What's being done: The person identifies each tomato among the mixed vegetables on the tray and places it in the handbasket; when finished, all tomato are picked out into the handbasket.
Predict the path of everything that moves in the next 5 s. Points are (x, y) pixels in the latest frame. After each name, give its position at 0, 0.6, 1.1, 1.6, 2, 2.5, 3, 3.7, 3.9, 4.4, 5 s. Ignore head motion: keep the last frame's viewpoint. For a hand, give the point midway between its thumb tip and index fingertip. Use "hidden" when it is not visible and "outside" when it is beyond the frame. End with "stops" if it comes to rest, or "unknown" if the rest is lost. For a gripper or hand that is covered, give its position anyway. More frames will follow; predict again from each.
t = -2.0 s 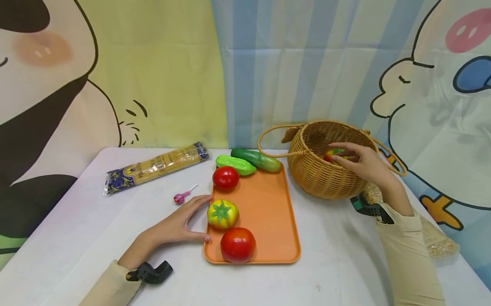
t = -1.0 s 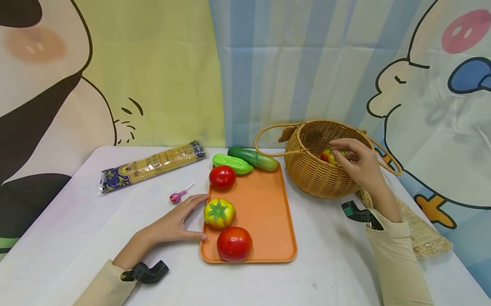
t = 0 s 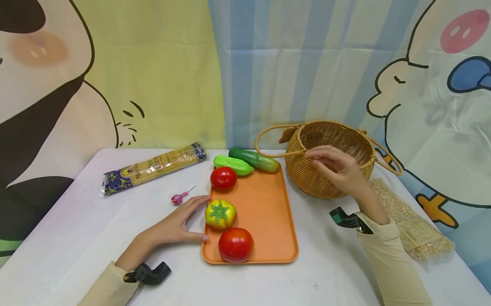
large red tomato: (236, 245) (236, 245) (236, 245) (236, 245) (236, 245) (238, 245) (242, 244) (254, 222) (257, 216) (270, 199) (294, 174)
right hand: (309, 162) (276, 188) (259, 207) (247, 225) (239, 241) (241, 243) (246, 243) (259, 221) (263, 215) (277, 198) (304, 176)

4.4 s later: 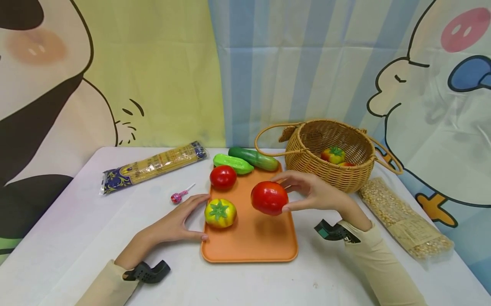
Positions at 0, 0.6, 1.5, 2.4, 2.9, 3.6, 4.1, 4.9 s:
large red tomato: (269, 198) (294, 173) (331, 146) (334, 147) (333, 145) (330, 149) (322, 156) (322, 156)
right hand: (276, 197) (304, 175) (340, 148) (337, 148) (337, 145) (334, 145) (335, 144) (330, 142)

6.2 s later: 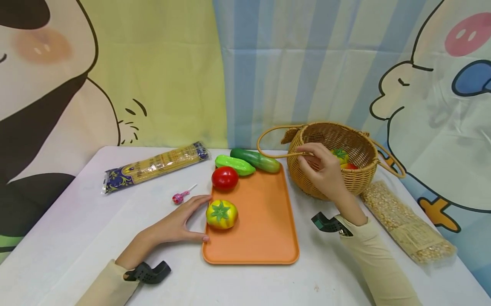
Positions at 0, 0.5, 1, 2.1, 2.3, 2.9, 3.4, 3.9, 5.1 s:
yellow tomato with green leaves: (222, 214) (222, 214) (222, 214) (221, 215) (221, 215) (222, 219) (223, 222) (228, 212) (253, 180)
right hand: (297, 154) (273, 172) (249, 194) (227, 212) (226, 215) (226, 219) (227, 219) (233, 209) (260, 180)

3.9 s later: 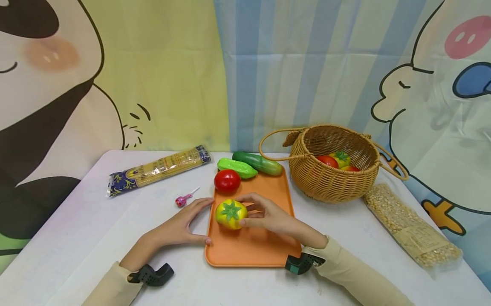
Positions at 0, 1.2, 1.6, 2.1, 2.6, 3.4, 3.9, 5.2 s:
yellow tomato with green leaves: (231, 214) (255, 182) (263, 174) (282, 160) (302, 149) (324, 140) (325, 140) (311, 153)
right hand: (236, 211) (262, 182) (271, 174) (292, 160) (312, 149) (332, 140) (333, 140) (322, 146)

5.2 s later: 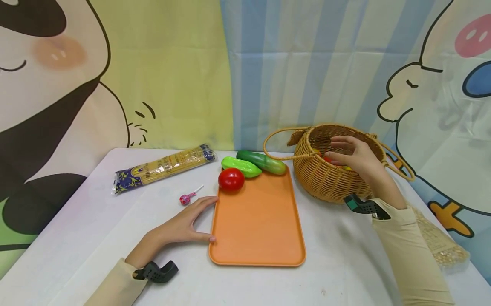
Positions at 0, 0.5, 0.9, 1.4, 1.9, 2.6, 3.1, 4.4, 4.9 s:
right hand: (328, 146) (329, 143) (329, 145) (326, 145) (317, 143) (285, 145) (262, 144) (233, 171) (231, 181)

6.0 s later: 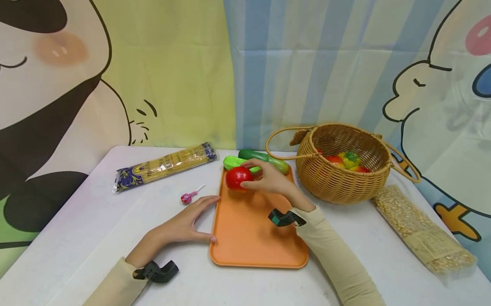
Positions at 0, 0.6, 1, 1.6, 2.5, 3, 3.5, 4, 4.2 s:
deep red tomato: (239, 178) (246, 170) (250, 163) (270, 149) (300, 137) (318, 134) (334, 136) (333, 145) (332, 147)
right hand: (239, 176) (247, 168) (252, 161) (273, 146) (306, 133) (324, 131) (340, 132) (337, 141) (335, 143)

